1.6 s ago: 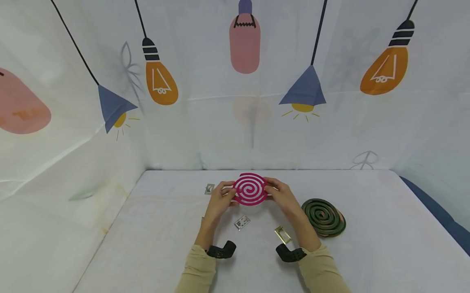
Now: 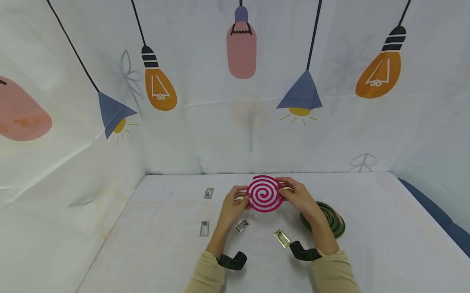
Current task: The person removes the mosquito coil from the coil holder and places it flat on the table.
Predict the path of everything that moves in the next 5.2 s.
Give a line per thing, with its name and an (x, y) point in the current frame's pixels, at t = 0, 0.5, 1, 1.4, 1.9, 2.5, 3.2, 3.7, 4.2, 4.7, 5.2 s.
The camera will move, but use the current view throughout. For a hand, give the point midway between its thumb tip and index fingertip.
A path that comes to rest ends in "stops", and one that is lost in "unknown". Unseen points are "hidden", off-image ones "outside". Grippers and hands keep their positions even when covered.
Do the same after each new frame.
pink spiral mosquito coil: (264, 194) (269, 195) (274, 196) (279, 198) (283, 199) (287, 201) (296, 202) (300, 204) (304, 204) (312, 208) (317, 212)
left hand: (249, 194) (254, 196) (259, 199) (263, 200) (267, 204) (272, 204) (280, 207) (284, 209) (289, 211) (296, 216) (300, 221)
right hand: (279, 186) (283, 187) (288, 188) (292, 189) (296, 191) (301, 193) (309, 192) (313, 193) (317, 193) (323, 196) (327, 200)

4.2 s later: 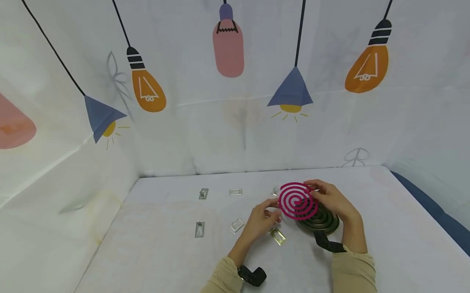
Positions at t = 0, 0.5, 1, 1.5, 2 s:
pink spiral mosquito coil: (297, 201) (305, 204) (310, 208) (313, 211) (314, 213)
left hand: (283, 209) (289, 213) (294, 218) (296, 221) (296, 222)
right hand: (310, 190) (316, 192) (320, 196) (322, 198) (323, 200)

